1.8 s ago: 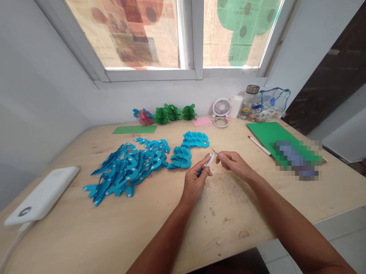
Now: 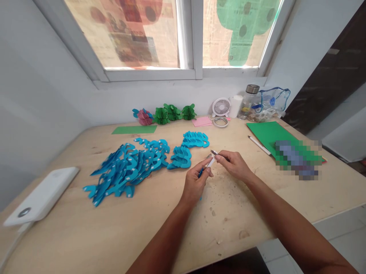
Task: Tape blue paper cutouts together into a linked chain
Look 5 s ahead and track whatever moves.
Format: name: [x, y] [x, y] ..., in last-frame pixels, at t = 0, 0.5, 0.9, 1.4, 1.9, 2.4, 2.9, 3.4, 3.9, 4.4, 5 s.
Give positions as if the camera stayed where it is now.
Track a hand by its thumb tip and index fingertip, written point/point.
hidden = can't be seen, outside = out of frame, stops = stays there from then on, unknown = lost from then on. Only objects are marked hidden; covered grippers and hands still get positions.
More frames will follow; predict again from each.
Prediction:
right hand: [216, 157]/[220, 165] [214, 160]/[219, 166] [213, 162]/[217, 166] [213, 162]/[217, 166] [214, 160]/[221, 166] [213, 163]/[218, 166] [212, 163]/[218, 167] [213, 162]/[217, 168] [213, 162]/[218, 166] [214, 160]/[220, 164] [211, 165]/[218, 168]

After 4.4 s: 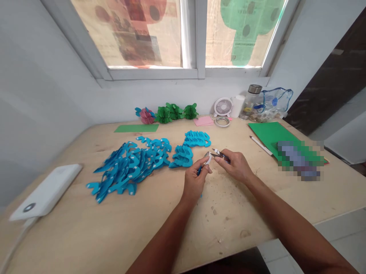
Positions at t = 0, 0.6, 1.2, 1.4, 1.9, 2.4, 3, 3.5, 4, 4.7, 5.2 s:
small thread snips: [220, 155] [218, 160] [218, 159] [218, 159] [225, 151] [221, 156] [233, 148] [237, 145] [225, 154] [225, 153] [215, 165]
thin roll of white tape: [208, 161] [206, 160] [206, 160] [206, 160] [207, 160] [206, 159] [209, 161] [205, 159] [212, 160] [234, 150] [233, 150]
blue paper cutout: [198, 171] [198, 170] [198, 171] [198, 171] [199, 171] [202, 172] [204, 173] [203, 173] [201, 174] [197, 174] [194, 178]
left hand: [209, 166]/[210, 158] [209, 165]/[208, 156] [209, 165]/[209, 157] [209, 165]/[208, 156] [209, 166]/[210, 157] [213, 168]/[210, 154] [214, 169]/[215, 162] [212, 170]/[215, 168] [213, 171]/[213, 159] [206, 165]/[206, 159] [203, 161]/[202, 157]
right hand: [216, 159]/[221, 164] [213, 164]/[219, 168] [214, 163]/[219, 168] [214, 162]/[219, 168] [219, 154]/[224, 160] [212, 162]/[214, 163] [223, 152]/[225, 155] [229, 145]/[228, 142] [217, 157]/[220, 144] [225, 156]/[222, 143] [218, 167]/[212, 158]

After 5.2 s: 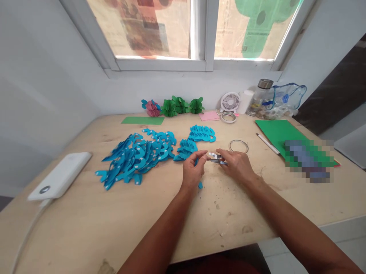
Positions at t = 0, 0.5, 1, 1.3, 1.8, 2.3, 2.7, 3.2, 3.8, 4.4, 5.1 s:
small thread snips: [220, 161] [219, 162] [218, 164] [218, 164] [218, 165] [218, 165] [218, 165] [225, 155] [242, 149] [243, 151] [244, 154]
blue paper cutout: [198, 172] [199, 172] [196, 163] [198, 163] [200, 164] [200, 164] [200, 164] [200, 173] stops
right hand: [223, 163]/[216, 153] [221, 163]/[215, 156] [221, 164]/[216, 158] [220, 165]/[216, 160] [220, 166]/[216, 161] [220, 166]/[216, 162] [221, 166]/[218, 163] [227, 158]/[225, 152] [241, 152]/[242, 149] [228, 153]/[227, 155] [215, 161]/[217, 165]

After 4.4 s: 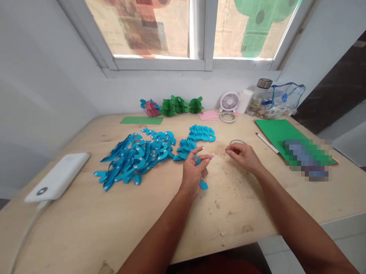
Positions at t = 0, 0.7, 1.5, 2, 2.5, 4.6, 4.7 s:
blue paper cutout: [201, 174] [202, 174] [200, 167] [200, 165] [200, 164] hidden [209, 173]
right hand: [228, 152]/[226, 154] [215, 161]/[217, 165] [216, 160]/[217, 165] [215, 162]/[216, 167] [217, 163]/[217, 166] [216, 165]/[209, 150] [219, 161]/[214, 145]

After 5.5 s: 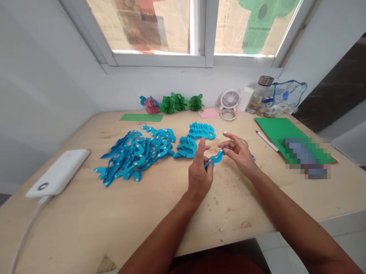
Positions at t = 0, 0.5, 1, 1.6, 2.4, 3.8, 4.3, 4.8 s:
blue paper cutout: [214, 160] [214, 158] [215, 159] [213, 165] [209, 169] stops
left hand: [211, 162]/[202, 140] [210, 162]/[203, 141] [214, 162]/[204, 141] [213, 159]/[195, 139] stops
right hand: [223, 150]/[223, 135] [221, 154]/[220, 136] [220, 153]/[219, 137] [218, 158]/[215, 140] [214, 160]/[212, 159] [214, 161]/[213, 163] [213, 161]/[212, 164] [213, 159]/[213, 162]

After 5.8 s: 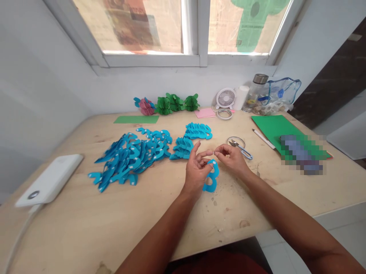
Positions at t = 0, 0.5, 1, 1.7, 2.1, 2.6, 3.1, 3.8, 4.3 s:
blue paper cutout: [212, 176] [202, 168] [208, 159] [205, 157] stops
left hand: [215, 165]/[200, 143] [201, 156]/[184, 142] [210, 160]/[197, 146] [207, 158]/[199, 148] [209, 159]/[199, 147] [208, 160]/[199, 146] [204, 160]/[198, 144] [206, 159]/[198, 145] [207, 156]/[200, 147]
right hand: [216, 153]/[215, 155] [211, 161]/[209, 163] [213, 156]/[211, 161] [210, 161]/[211, 165] [211, 160]/[210, 163] [211, 161]/[210, 164] [211, 159]/[206, 163] [209, 160]/[211, 163] [210, 160]/[212, 165]

